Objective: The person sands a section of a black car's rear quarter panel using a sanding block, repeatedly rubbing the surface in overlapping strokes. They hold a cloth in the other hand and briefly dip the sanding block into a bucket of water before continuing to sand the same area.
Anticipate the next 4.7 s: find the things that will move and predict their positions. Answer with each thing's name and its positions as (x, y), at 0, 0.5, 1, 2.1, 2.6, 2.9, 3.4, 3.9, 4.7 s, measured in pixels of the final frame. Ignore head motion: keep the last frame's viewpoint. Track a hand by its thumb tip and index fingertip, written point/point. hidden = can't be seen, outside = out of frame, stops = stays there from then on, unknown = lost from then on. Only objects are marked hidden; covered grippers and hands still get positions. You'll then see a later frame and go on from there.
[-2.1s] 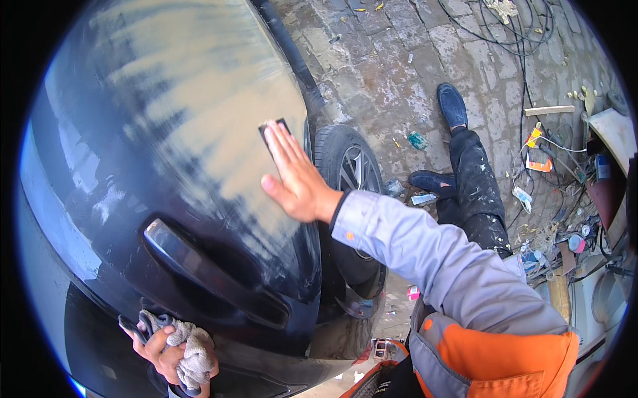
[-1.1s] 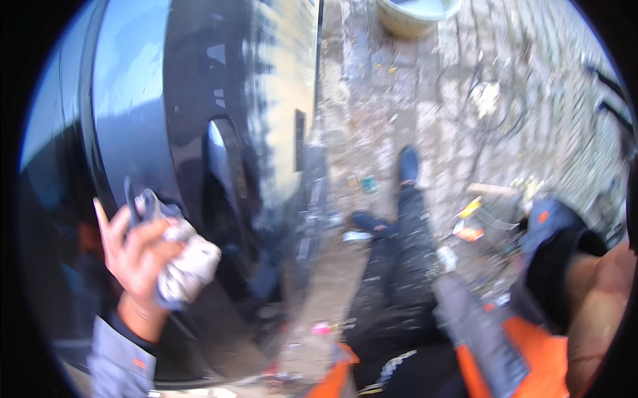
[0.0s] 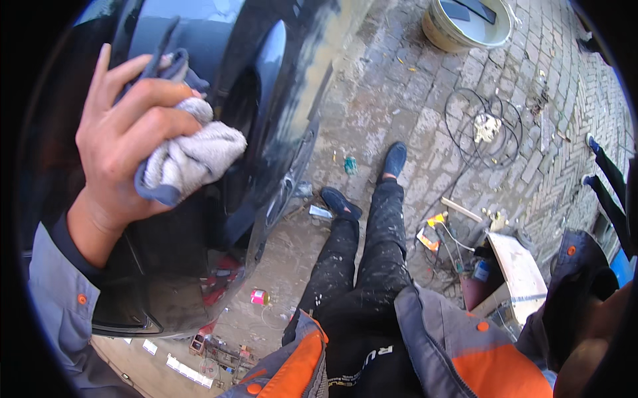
black sandpaper sanding block: (320, 94) (320, 94) (305, 105) (301, 103) (287, 115) (337, 52) (308, 57) (313, 26) (329, 50)
grey cloth with blue trim: (187, 147) (171, 154) (142, 170) (137, 180) (132, 181) (132, 176) (135, 173) (135, 177) (128, 180)
left hand: (198, 147)/(182, 131) (183, 149)/(173, 140) (159, 173)/(142, 159) (156, 177)/(136, 170) (154, 188)/(132, 174) (149, 186)/(132, 167) (153, 177)/(135, 162) (152, 187)/(136, 170) (148, 187)/(123, 172)
right hand: (365, 140)/(371, 110) (511, 117)/(533, 47) (283, 145)/(309, 100) (263, 169)/(297, 98) (257, 173)/(286, 107) (324, 74)/(338, 53) (257, 121)/(299, 60) (252, 100)/(302, 27) (309, 71)/(330, 45)

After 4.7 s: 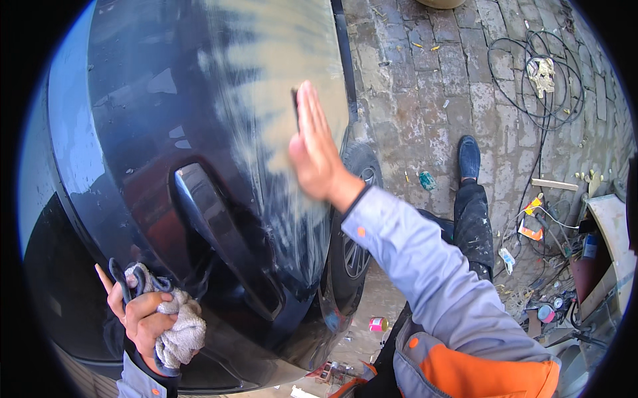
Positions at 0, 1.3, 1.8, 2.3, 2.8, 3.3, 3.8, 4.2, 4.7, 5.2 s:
black sandpaper sanding block: (298, 107) (326, 137) (318, 198) (320, 203) (322, 212) (326, 192) (308, 195) (292, 205) (300, 196) (299, 208)
left hand: (190, 320)/(165, 319) (184, 327)/(162, 325) (179, 318)/(156, 320) (166, 305)/(160, 319) (174, 310)/(160, 319) (184, 318)/(159, 319) (180, 313)/(161, 320) stops
right hand: (288, 149)/(306, 93) (314, 157)/(333, 126) (302, 249)/(323, 189) (306, 243)/(325, 185) (307, 253)/(322, 187) (308, 226)/(328, 174) (287, 259)/(303, 193) (274, 281)/(286, 203) (281, 276)/(291, 192) (279, 280)/(284, 196)

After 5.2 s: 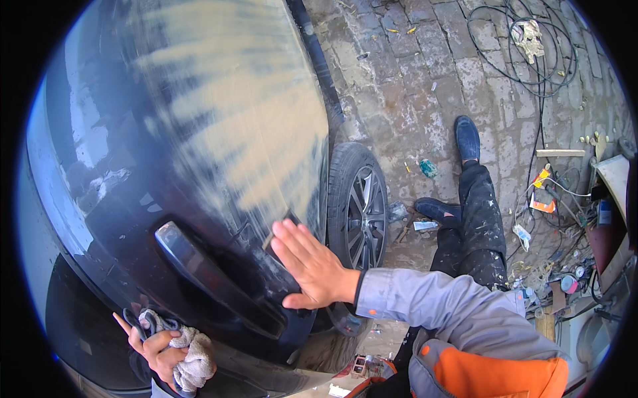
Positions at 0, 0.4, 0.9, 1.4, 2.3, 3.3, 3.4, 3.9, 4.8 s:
black sandpaper sanding block: (282, 236) (246, 189) (246, 167) (261, 166) (294, 106) (289, 175) (288, 206) (294, 213) (284, 190)
right hand: (275, 306)/(264, 227) (244, 280)/(237, 194) (237, 254)/(238, 164) (249, 243)/(259, 160) (273, 152)/(295, 103) (273, 208)/(293, 139) (273, 255)/(287, 173) (280, 257)/(294, 186) (261, 226)/(287, 164)

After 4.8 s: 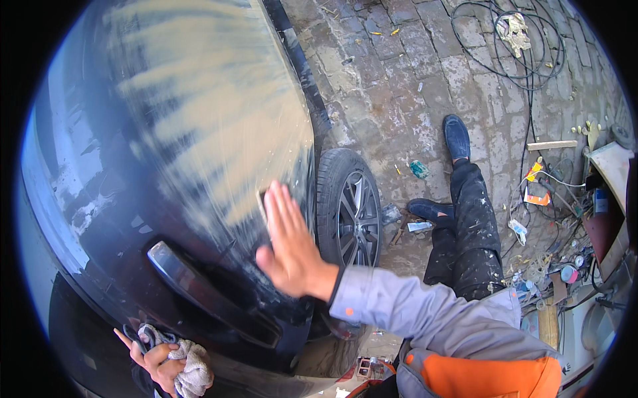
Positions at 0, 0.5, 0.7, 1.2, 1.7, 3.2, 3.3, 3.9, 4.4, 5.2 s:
black sandpaper sanding block: (270, 203) (305, 114) (287, 169) (313, 165) (381, 92) outside outside outside outside (136, 32)
grey cloth with blue trim: (186, 365) (190, 364) (199, 366) (203, 362) (279, 298) outside outside outside hidden hidden
left hand: (198, 356)/(177, 360) (201, 362)/(182, 364) (204, 361)/(188, 369) (203, 344)/(198, 362) (299, 289)/(278, 292) outside outside outside unknown
right hand: (249, 240)/(272, 176) (290, 117)/(308, 106) (269, 192)/(290, 154) (311, 150)/(317, 143) (400, 64)/(385, 64) outside outside outside outside (116, 85)/(148, 28)

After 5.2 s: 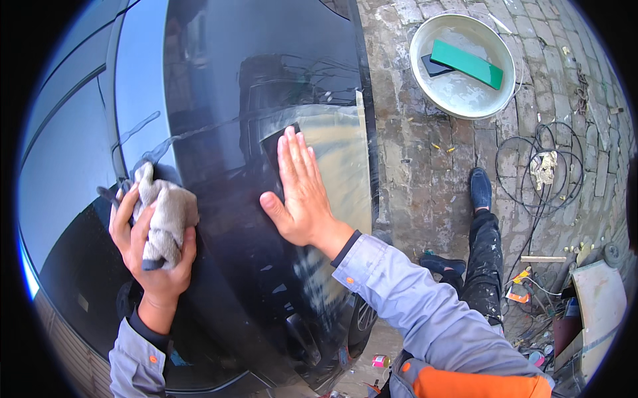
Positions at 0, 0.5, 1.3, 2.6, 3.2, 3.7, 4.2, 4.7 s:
black sandpaper sanding block: (283, 146) (304, 129) (343, 102) (306, 133) (278, 149) (257, 157) (282, 152) (320, 142)
grey cloth with blue trim: (163, 215) (163, 222) (158, 228) (160, 223) stops
left hand: (182, 230)/(155, 201) (178, 238)/(153, 205) (176, 247)/(151, 214) stops
right hand: (268, 200)/(291, 142) (280, 156)/(308, 120) (325, 102)/(340, 98) (282, 160)/(311, 126) (260, 203)/(287, 142) (247, 217)/(271, 156) (272, 190)/(297, 137) (303, 166)/(325, 132)

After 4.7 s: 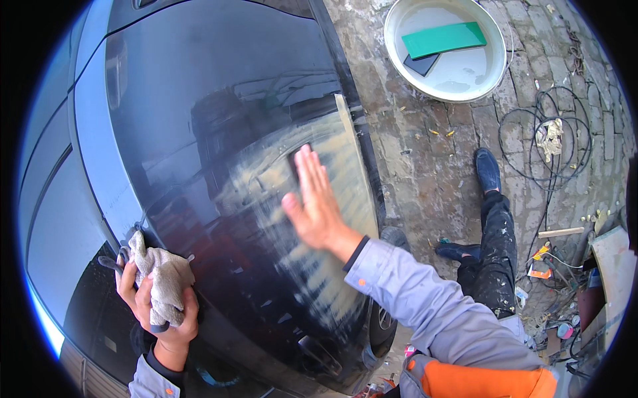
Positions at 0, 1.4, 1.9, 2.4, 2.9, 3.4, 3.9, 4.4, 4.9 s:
black sandpaper sanding block: (300, 163) (250, 192) (311, 186) (292, 172) (289, 159) (298, 166) (318, 169) (335, 152) (346, 148)
grey cloth with blue trim: (162, 278) (162, 283) (159, 289) (159, 293) (159, 289) (158, 287) (157, 282) stops
left hand: (179, 291)/(152, 267) (179, 297)/(154, 274) (180, 303)/(149, 279) (177, 303)/(148, 280) (179, 302)/(149, 281) (178, 301)/(149, 276) (175, 296)/(153, 272) (176, 292)/(149, 269) (174, 294)/(148, 271)
right hand: (286, 195)/(305, 150) (251, 244)/(260, 176) (306, 205)/(317, 161) (291, 205)/(302, 153) (283, 192)/(298, 144) (284, 215)/(301, 162) (299, 196)/(319, 158) (318, 167)/(334, 144) (330, 164)/(345, 140)

